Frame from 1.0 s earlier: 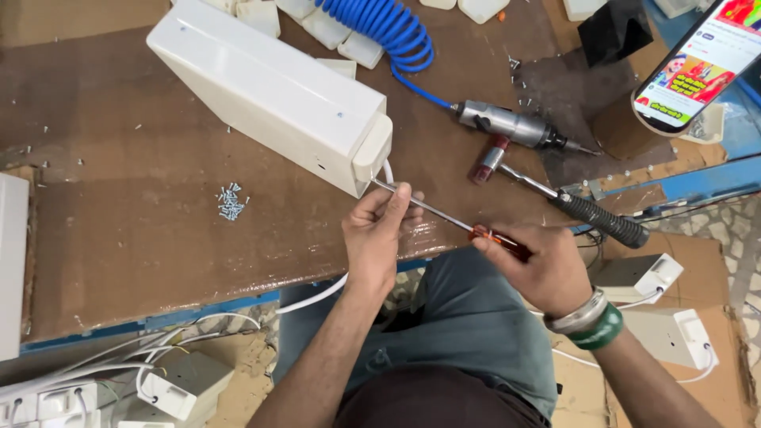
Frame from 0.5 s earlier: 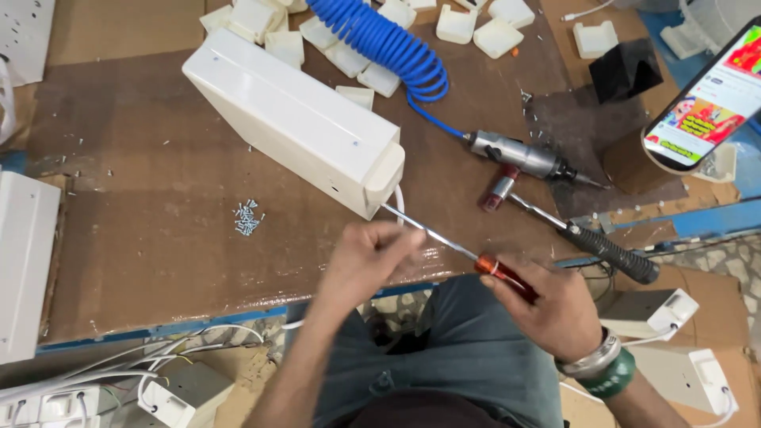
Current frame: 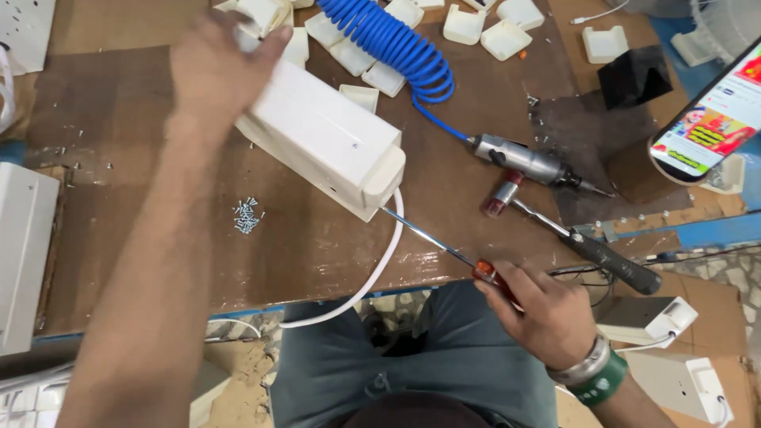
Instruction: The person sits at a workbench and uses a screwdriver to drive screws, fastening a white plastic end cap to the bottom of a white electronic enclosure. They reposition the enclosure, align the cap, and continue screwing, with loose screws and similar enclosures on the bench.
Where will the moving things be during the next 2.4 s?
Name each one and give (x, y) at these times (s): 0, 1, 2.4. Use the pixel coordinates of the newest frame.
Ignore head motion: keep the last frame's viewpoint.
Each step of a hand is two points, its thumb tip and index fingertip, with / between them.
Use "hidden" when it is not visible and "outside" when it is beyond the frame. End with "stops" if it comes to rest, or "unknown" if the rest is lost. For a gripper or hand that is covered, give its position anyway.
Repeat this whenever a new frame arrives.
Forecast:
screwdriver with red-orange handle: (466, 260) (463, 260) (503, 223)
left hand: (276, 37)/(250, 17) (273, 43)/(262, 38) (272, 45)/(260, 40)
right hand: (483, 288)/(501, 266) (480, 281)/(479, 281) (519, 255)/(529, 231)

